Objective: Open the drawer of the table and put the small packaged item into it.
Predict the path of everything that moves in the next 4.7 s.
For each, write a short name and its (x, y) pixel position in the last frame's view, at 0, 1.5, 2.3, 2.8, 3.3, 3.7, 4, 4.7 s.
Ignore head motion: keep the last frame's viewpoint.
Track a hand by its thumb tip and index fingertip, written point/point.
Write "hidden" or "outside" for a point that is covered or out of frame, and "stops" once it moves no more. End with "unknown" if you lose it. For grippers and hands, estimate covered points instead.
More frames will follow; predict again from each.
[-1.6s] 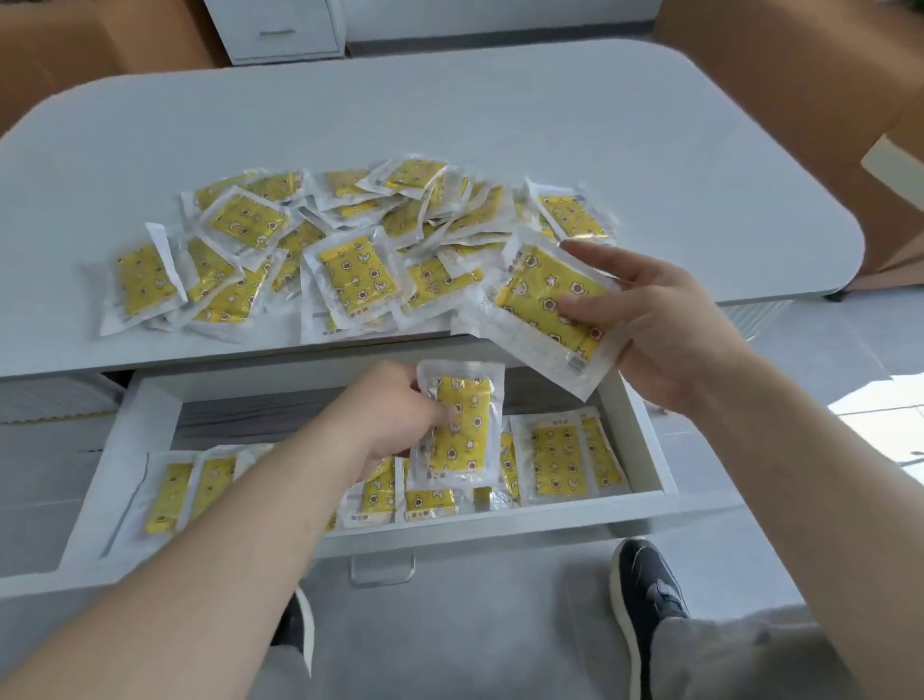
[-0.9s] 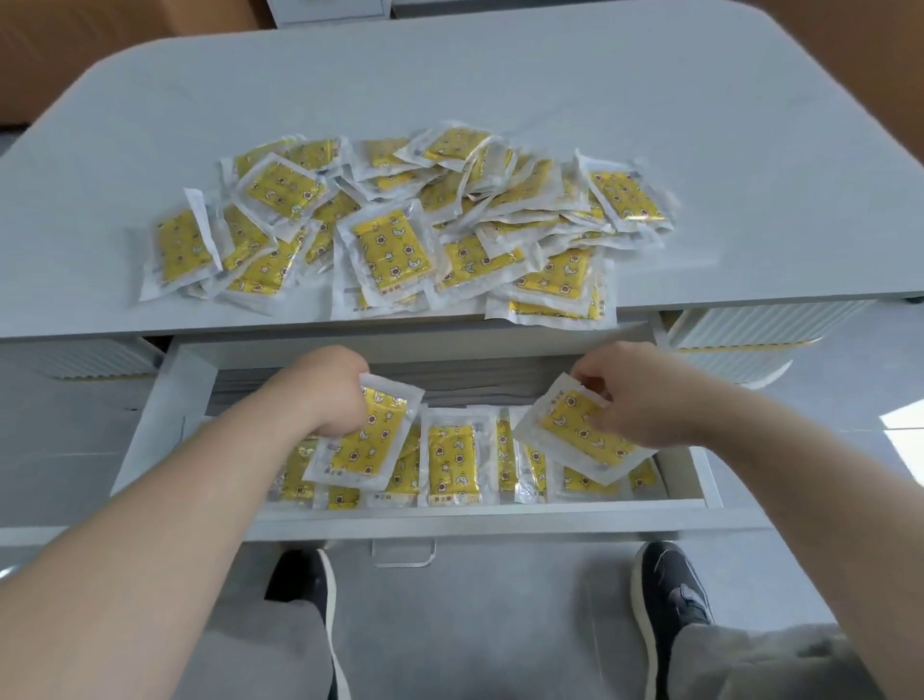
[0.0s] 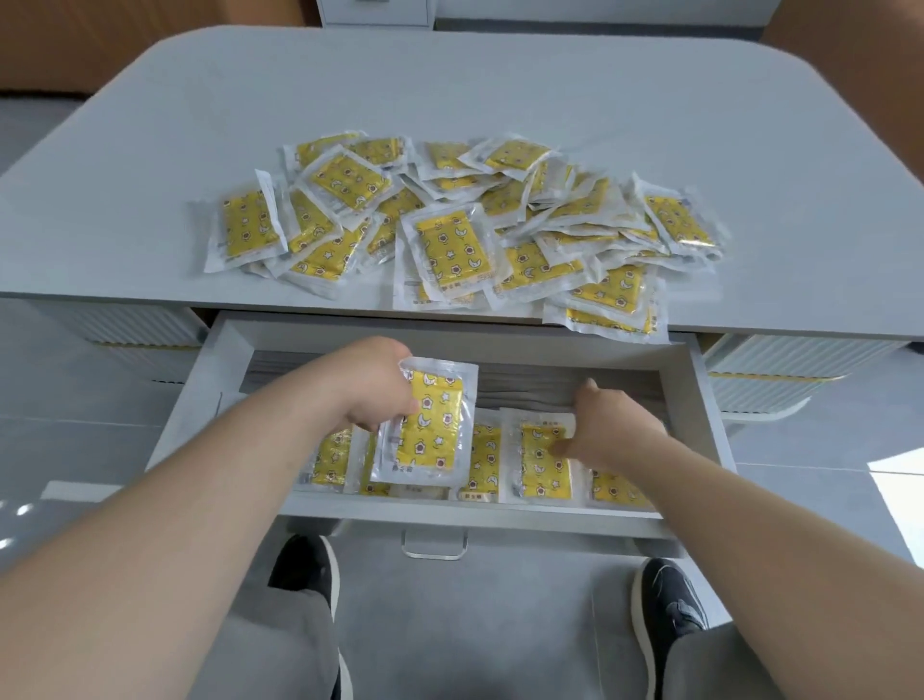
yellow sachet in clear wrapper: (427, 421) (439, 462) stops
yellow sachet in clear wrapper: (543, 459) (596, 468) stops
yellow sachet in clear wrapper: (452, 248) (452, 248) (443, 266) (515, 293) (586, 338) (609, 358) (629, 392) (656, 457)
yellow sachet in clear wrapper: (436, 293) (436, 293) hidden hidden (532, 324) (557, 348) (555, 374) (520, 427)
left hand: (414, 397)/(407, 344) (570, 347)/(553, 361) (414, 305)/(436, 288) (431, 290)/(478, 274) (538, 294)/(505, 276) (577, 359)/(565, 344) (559, 391)/(558, 362) (523, 416)/(516, 383)
right hand: (559, 445)/(585, 404) (650, 319)/(673, 376) (493, 269)/(515, 317) (536, 218)/(463, 304) (584, 327)/(560, 314) (610, 345)/(596, 336) (630, 392)/(624, 356) (651, 439)/(645, 422)

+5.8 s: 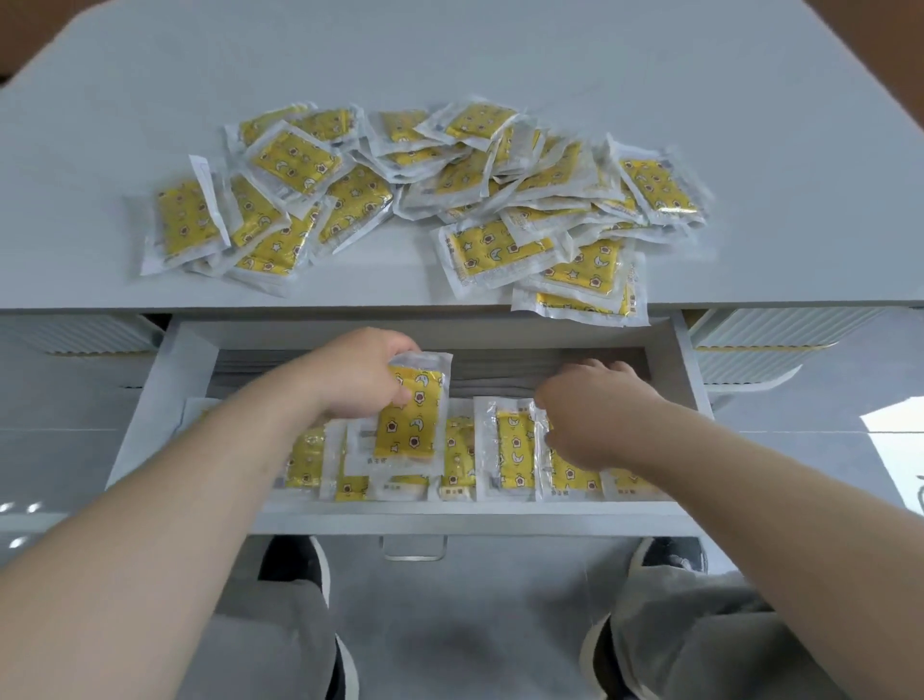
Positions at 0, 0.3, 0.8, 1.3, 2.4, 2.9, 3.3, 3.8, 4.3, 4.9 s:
yellow sachet in clear wrapper: (406, 413) (294, 414) (348, 444) (365, 452) (370, 471) (370, 471) (370, 471) (370, 471) (370, 471) hidden
yellow sachet in clear wrapper: (498, 245) (498, 245) (498, 245) (498, 245) (503, 248) (498, 265) (447, 267) (346, 336) (279, 390) (285, 445)
yellow sachet in clear wrapper: (582, 302) (582, 302) (582, 302) (582, 302) (582, 302) (648, 326) (630, 341) (482, 429) (409, 447) (422, 447)
left hand: (410, 395)/(422, 364) (291, 398)/(308, 364) (356, 424)/(360, 382) (374, 439)/(356, 386) (502, 323)/(489, 250) (490, 296)/(462, 280) (435, 293)/(411, 266) (355, 352)/(325, 330) (281, 380)/(248, 372) (290, 448)/(272, 440)
right hand: (563, 425)/(546, 408) (491, 430)/(485, 423) (478, 421)/(467, 415) (488, 407)/(482, 403) (604, 297)/(577, 342) (708, 305)/(704, 337) (697, 295)/(684, 313) (483, 397)/(486, 372) (428, 438)/(403, 422) (429, 424)/(420, 415)

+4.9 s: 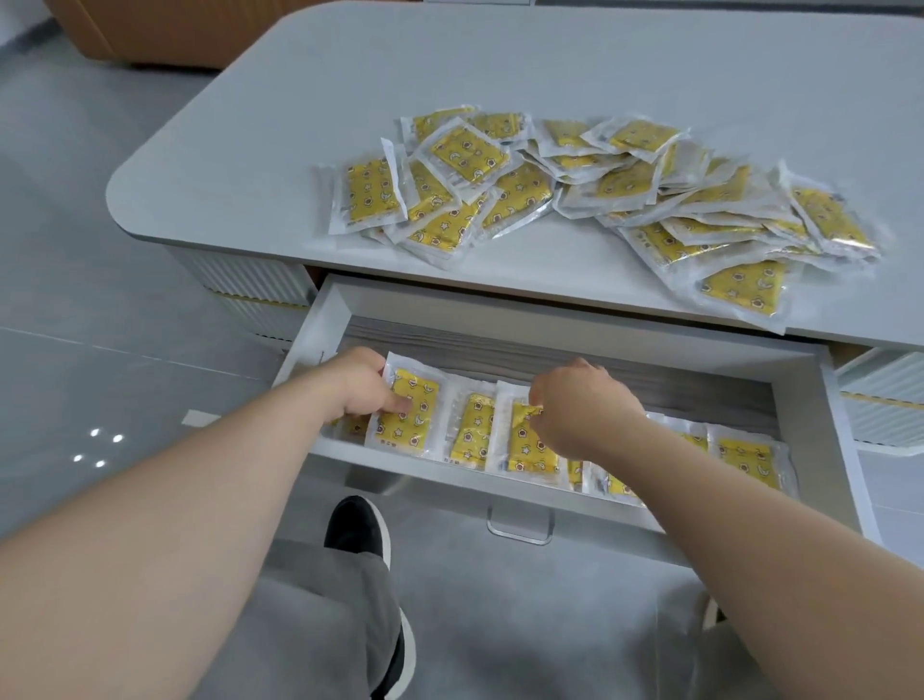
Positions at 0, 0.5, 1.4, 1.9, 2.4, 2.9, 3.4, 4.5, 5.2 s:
yellow sachet in clear wrapper: (370, 189) (370, 189) (357, 185) (358, 193) (412, 180) (543, 303) (512, 362) (612, 386) (655, 464)
yellow sachet in clear wrapper: (426, 192) (426, 192) (426, 192) (430, 165) (590, 230) (648, 362) (613, 436) (596, 452) (596, 452)
left hand: (417, 411)/(400, 401) (425, 423)/(393, 357) (374, 209)/(358, 214) (370, 228)/(315, 182) (402, 199)/(392, 174) (579, 333)/(525, 288) (536, 367)/(517, 350) (611, 394)/(593, 370) (589, 382)/(573, 360)
right hand: (552, 414)/(539, 405) (570, 415)/(564, 405) (447, 184)/(462, 186) (442, 184)/(447, 178) (576, 244)/(586, 235) (630, 359)/(632, 352) (599, 438)/(617, 437) (618, 403)/(617, 405) (654, 474)/(695, 478)

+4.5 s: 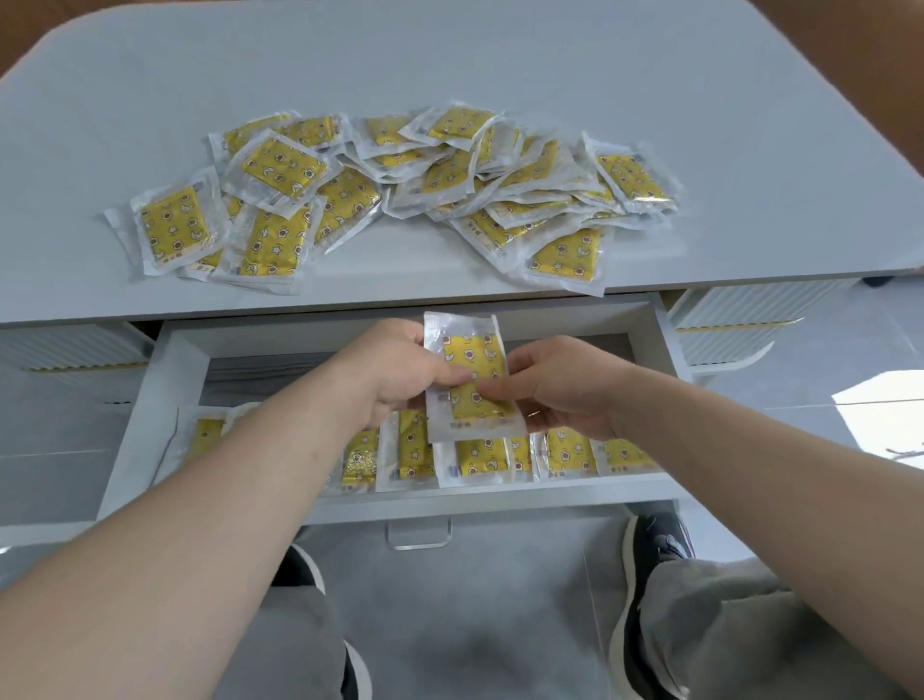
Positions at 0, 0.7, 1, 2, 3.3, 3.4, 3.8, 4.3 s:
yellow sachet in clear wrapper: (474, 377) (537, 436) stops
yellow sachet in clear wrapper: (175, 222) (175, 222) (175, 222) (376, 298) (463, 328) (477, 336) (583, 383) (604, 433)
yellow sachet in clear wrapper: (274, 241) (274, 241) (274, 241) (274, 241) (274, 228) (290, 232) (477, 353) (495, 412)
left hand: (470, 386)/(454, 364) (447, 380)/(427, 362) (387, 325)/(372, 317) (352, 324)/(330, 261) (297, 252)/(217, 163) (300, 230)/(252, 178) (492, 307)/(454, 317) (497, 385)/(481, 367)
right hand: (476, 393)/(479, 395) (534, 447)/(572, 440) (493, 393)/(514, 402) (332, 304)/(338, 346) (457, 348)/(449, 327) (464, 347)/(455, 333) (575, 391)/(571, 375) (593, 424)/(617, 379)

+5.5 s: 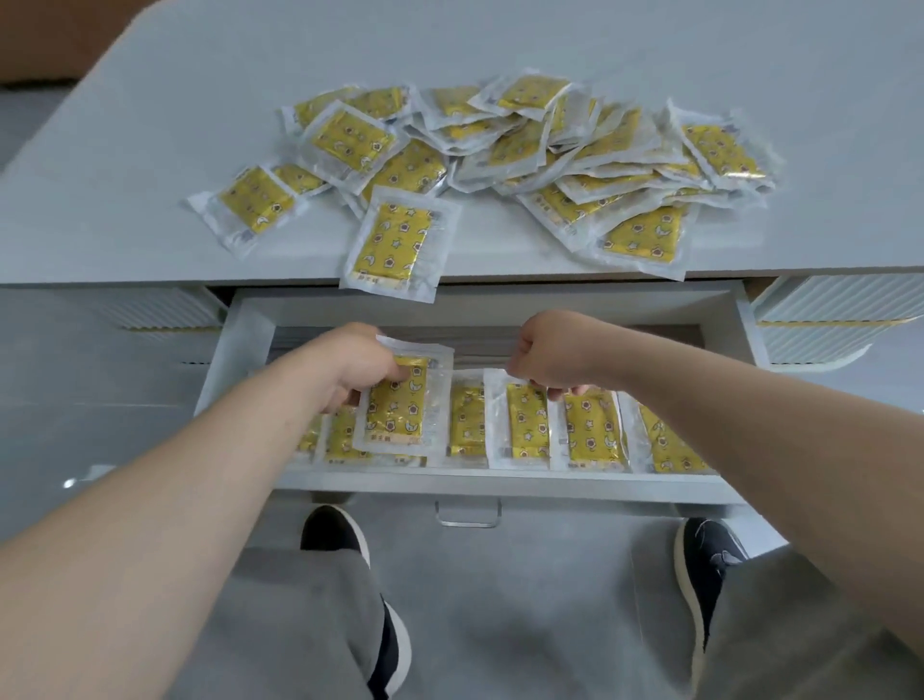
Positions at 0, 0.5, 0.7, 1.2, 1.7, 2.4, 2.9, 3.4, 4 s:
yellow sachet in clear wrapper: (400, 398) (279, 408) (277, 416) (291, 404) (303, 426) stops
yellow sachet in clear wrapper: (396, 242) (396, 242) (396, 242) (396, 242) (396, 242) (392, 296) (393, 336) (374, 398) (376, 425)
yellow sachet in clear wrapper: (254, 201) (254, 201) (254, 201) (254, 201) (254, 201) (249, 222) (247, 248) (252, 257) (322, 332)
left hand: (415, 380)/(398, 357) (292, 403)/(274, 382) (295, 405)/(266, 367) (306, 398)/(281, 355) (339, 372)/(314, 334) (256, 235)/(252, 251) (266, 257)/(211, 280) (262, 289)/(249, 268) (329, 345)/(302, 324)
right hand: (518, 365)/(532, 379) (445, 383)/(465, 400) (449, 386)/(469, 404) (465, 390)/(492, 405) (464, 387)/(484, 403) (440, 302)/(426, 304) (408, 316)/(412, 312) (391, 389)/(388, 361) (411, 390)/(416, 357)

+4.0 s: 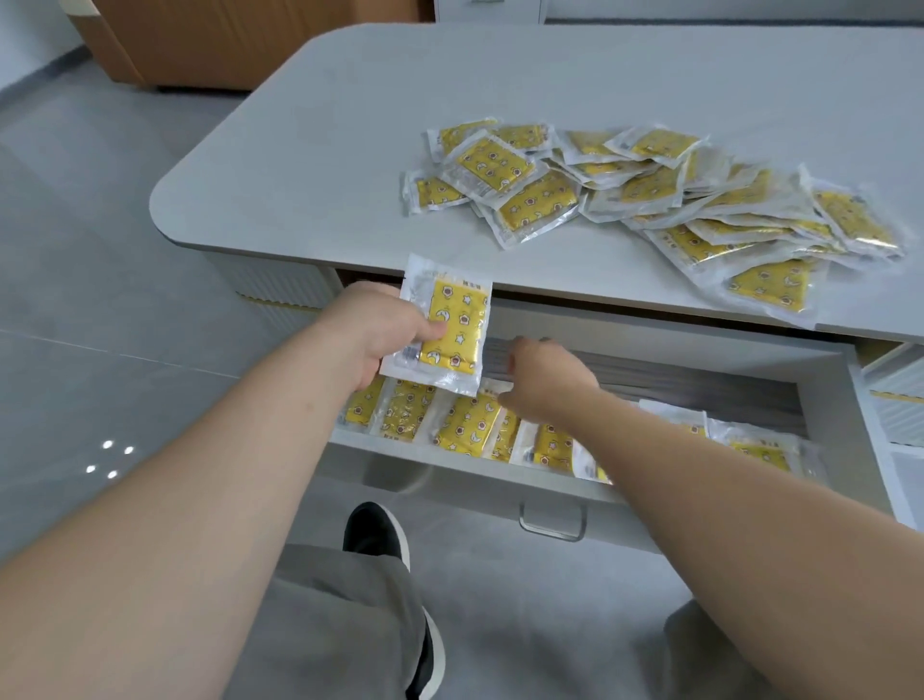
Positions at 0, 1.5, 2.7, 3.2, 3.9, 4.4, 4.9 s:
yellow sachet in clear wrapper: (449, 325) (514, 428) stops
yellow sachet in clear wrapper: (536, 202) (540, 196) (542, 252) (537, 274) (502, 298) (458, 335) (490, 359)
yellow sachet in clear wrapper: (772, 283) hidden (744, 290) (663, 351) (577, 426) (565, 436) (572, 433)
left hand: (464, 335)/(431, 315) (599, 255)/(564, 221) (561, 264)/(522, 220) (571, 272)/(542, 274) (531, 280)/(509, 277) (493, 331)/(480, 322) (516, 351)/(508, 346)
right hand: (509, 395)/(516, 367) (729, 282)/(744, 281) (753, 282)/(735, 303) (675, 349)/(684, 273) (597, 419)/(607, 405) (600, 427)/(605, 408) (584, 378)/(601, 380)

